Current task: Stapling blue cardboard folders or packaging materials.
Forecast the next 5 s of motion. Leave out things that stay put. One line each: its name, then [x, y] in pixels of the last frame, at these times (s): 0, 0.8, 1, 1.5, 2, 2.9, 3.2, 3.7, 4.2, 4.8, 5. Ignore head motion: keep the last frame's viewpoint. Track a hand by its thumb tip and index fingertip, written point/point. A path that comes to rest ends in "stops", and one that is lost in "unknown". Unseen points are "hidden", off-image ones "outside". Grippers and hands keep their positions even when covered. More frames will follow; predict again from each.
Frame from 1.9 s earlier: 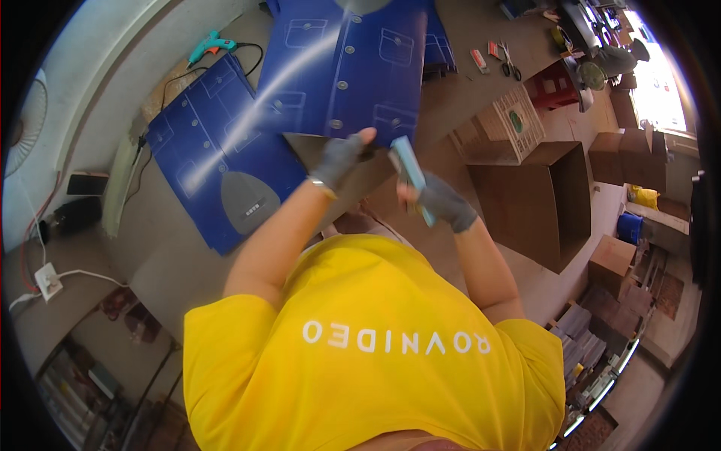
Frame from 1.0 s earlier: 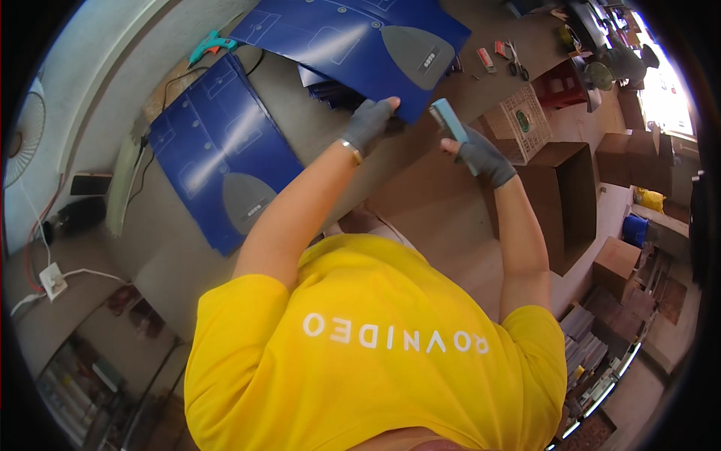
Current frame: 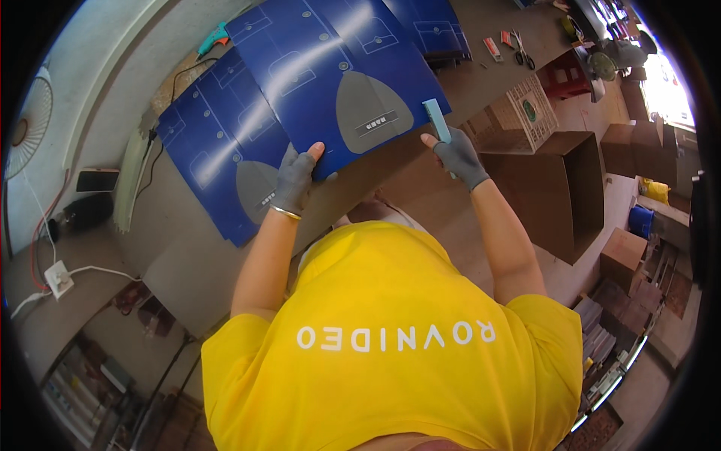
light blue stapler: [438, 124] [411, 128] [396, 135] [376, 146] [441, 158] [446, 127] [434, 143] [469, 157] [419, 160] [460, 122] [451, 121]
blue jacket-print cardboard folder: [332, 62] [231, 140] stops
blue jacket-print cardboard folder: [434, 28] [376, 17] [377, 25] [370, 50] [368, 53] [364, 55] [364, 50] [391, 47] [391, 60] [360, 60] [355, 63]
left hand: [322, 144]/[315, 131] [323, 52]/[320, 71] [328, 67]/[321, 82] [351, 137]/[361, 139] [338, 138]/[347, 129] [419, 110]/[428, 126] [404, 118]/[406, 125] [383, 124]/[385, 130] [393, 130]/[392, 129] [336, 134]/[341, 146] [334, 141]/[338, 143]
right hand: [424, 137]/[431, 143] [396, 137]/[398, 140] [383, 146]/[384, 144] [365, 163]/[367, 166] [428, 165]/[427, 164] [431, 134]/[431, 137] [420, 153]/[420, 159] [458, 168]/[455, 161] [407, 176]/[410, 175] [446, 127]/[451, 137] [437, 133]/[448, 142]

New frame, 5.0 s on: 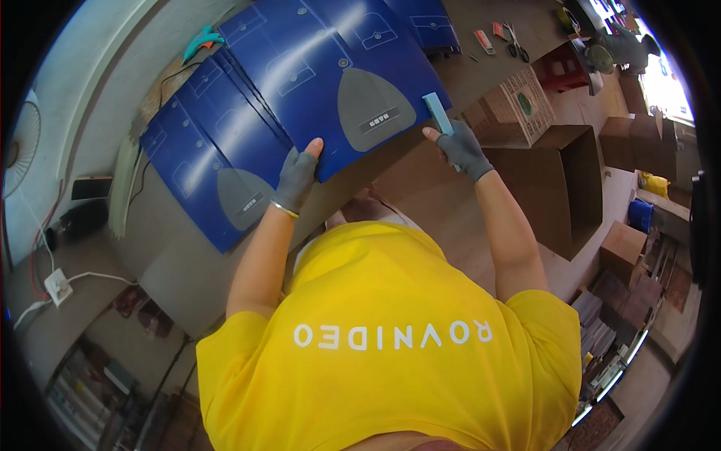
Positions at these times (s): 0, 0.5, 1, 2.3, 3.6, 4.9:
light blue stapler: [438, 117] [410, 146] [382, 134] [440, 143] [448, 153] [377, 132]
blue jacket-print cardboard folder: [331, 63] [214, 144] stops
blue jacket-print cardboard folder: [431, 25] [431, 25] [363, 25] [340, 46] [334, 21] [348, 41]
left hand: [318, 142]/[323, 143] [228, 187]/[201, 180] [309, 62]/[298, 73] [329, 133]/[335, 131] [253, 78]/[261, 88] [348, 120]/[353, 126]
right hand: [425, 130]/[436, 139] [394, 167]/[397, 158] [370, 148]/[368, 141] [427, 150]/[427, 151] [436, 170]/[433, 166] [372, 153]/[376, 153]

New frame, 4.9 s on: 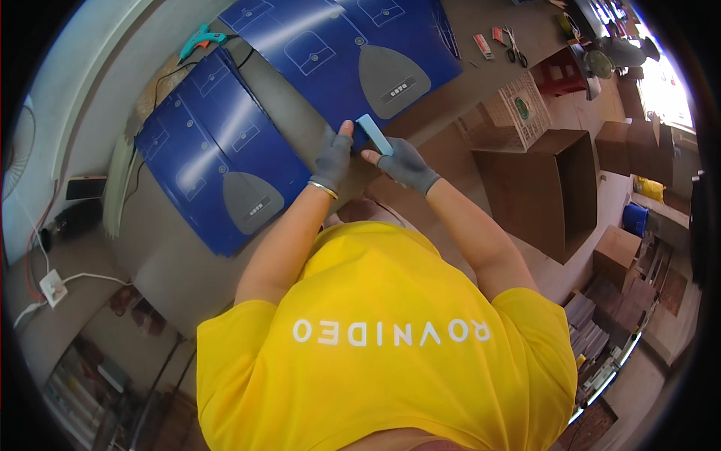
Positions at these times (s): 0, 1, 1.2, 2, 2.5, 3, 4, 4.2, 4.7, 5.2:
light blue stapler: [375, 135] [398, 147] [418, 137] [371, 156] [410, 149] [430, 140] [452, 146] [456, 124] [404, 134] [380, 142]
blue jacket-print cardboard folder: [349, 43] [222, 135] [200, 161] stops
blue jacket-print cardboard folder: hidden [366, 17] [366, 17] [356, 58] [351, 54] [343, 54] [320, 28] [311, 32] [317, 47] [327, 50]
left hand: [346, 123]/[351, 128] [216, 216]/[209, 199] [252, 121]/[240, 116] [341, 135]/[345, 145] [294, 116]/[300, 113] [390, 106]/[403, 112] [275, 105]/[290, 119] [382, 89]/[395, 106] [353, 117]/[371, 120] [351, 131]/[361, 140]
right hand: [369, 156]/[373, 156] [385, 164]/[387, 162] [403, 147]/[402, 147] [357, 174]/[358, 171] [396, 165]/[399, 154] [415, 145]/[413, 140] [439, 155]/[437, 151] [444, 133]/[442, 128] [400, 153]/[392, 142] [376, 163]/[383, 158]

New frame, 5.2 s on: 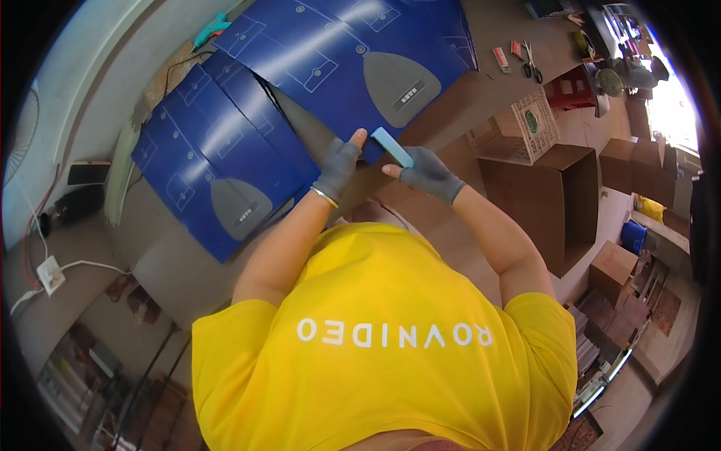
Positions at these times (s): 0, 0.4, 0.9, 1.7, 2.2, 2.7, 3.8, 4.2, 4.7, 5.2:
light blue stapler: [393, 148] [443, 119] [399, 157] [431, 157] [391, 178] [374, 153] [452, 132] [426, 170] [458, 158] [415, 156]
blue jacket-print cardboard folder: [347, 51] [333, 66] [226, 141] [219, 146] stops
blue jacket-print cardboard folder: hidden [447, 35] [447, 35] [373, 54] [375, 62] [377, 64] [374, 59] [366, 52] [364, 44] [375, 58]
left hand: [366, 136]/[375, 144] [323, 146]/[318, 133] [222, 221]/[216, 207] [330, 109]/[324, 121] [343, 138]/[348, 138] [352, 135]/[356, 130] [432, 111]/[433, 123] [388, 114]/[391, 122] [391, 110]/[397, 116] [384, 133]/[388, 128]
right hand: [389, 170]/[395, 164] [427, 133]/[434, 137] [387, 173]/[390, 169] [421, 165]/[417, 160] [386, 194]/[378, 176] [360, 173]/[361, 163] [437, 142]/[435, 142] [421, 184]/[417, 182] [452, 172]/[450, 157] [407, 175]/[412, 176]

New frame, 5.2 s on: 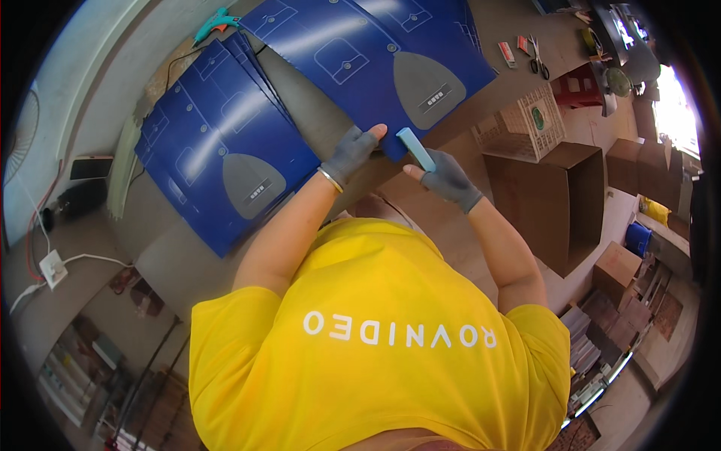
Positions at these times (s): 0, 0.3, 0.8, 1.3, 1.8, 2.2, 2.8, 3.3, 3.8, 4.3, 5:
light blue stapler: [416, 150] [405, 149] [452, 121] [427, 151] [410, 147] [388, 156] [395, 154] [461, 138] [453, 121] [427, 169] [448, 155]
blue jacket-print cardboard folder: [374, 51] [371, 48] [351, 60] [230, 131] stops
blue jacket-print cardboard folder: hidden hidden [452, 32] [452, 32] [381, 24] [372, 52] [380, 51] [363, 47] [368, 54] [366, 44] [376, 46]
left hand: [384, 126]/[388, 122] [371, 124]/[376, 126] [337, 133]/[334, 125] [231, 181]/[196, 170] [335, 80]/[335, 93] [350, 143]/[360, 145] [341, 131]/[351, 124] [427, 102]/[435, 106] [429, 105]/[436, 119] [377, 111]/[383, 117] [403, 121]/[407, 127]
right hand: [408, 170]/[413, 170] [400, 165]/[402, 164] [436, 134]/[447, 142] [414, 161]/[418, 162] [395, 159]/[394, 150] [376, 170]/[372, 162] [380, 169]/[379, 152] [449, 147]/[447, 137] [439, 130]/[438, 129] [420, 191]/[416, 182] [440, 172]/[438, 160]

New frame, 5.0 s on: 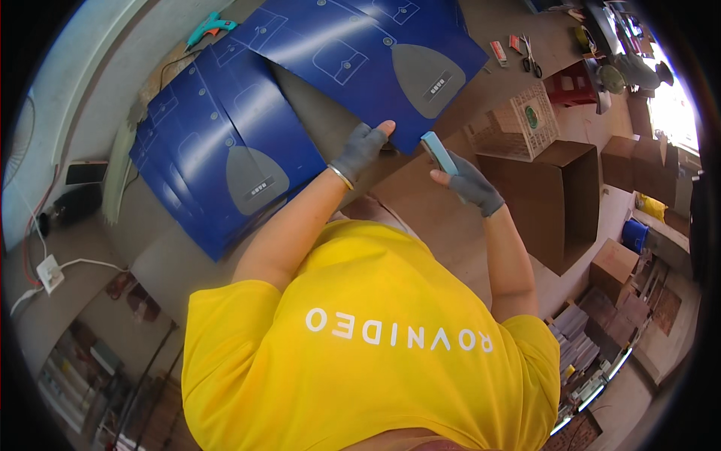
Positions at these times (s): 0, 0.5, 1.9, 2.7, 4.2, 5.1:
light blue stapler: [439, 156] [401, 153] [415, 142] [379, 152] [450, 172] [382, 164]
blue jacket-print cardboard folder: [366, 47] [359, 53] [207, 155] stops
blue jacket-print cardboard folder: hidden hidden [374, 19] [363, 51] [347, 51] [352, 67]
left hand: [394, 122]/[398, 128] [375, 130]/[381, 143] [279, 110]/[268, 112] [348, 132]/[361, 136] [213, 38]/[191, 31] [353, 145]/[352, 130]
right hand: [432, 172]/[430, 160] [395, 175]/[402, 175] [399, 154]/[401, 147] [364, 167]/[366, 166] [439, 196]/[433, 187] [375, 183]/[379, 181]

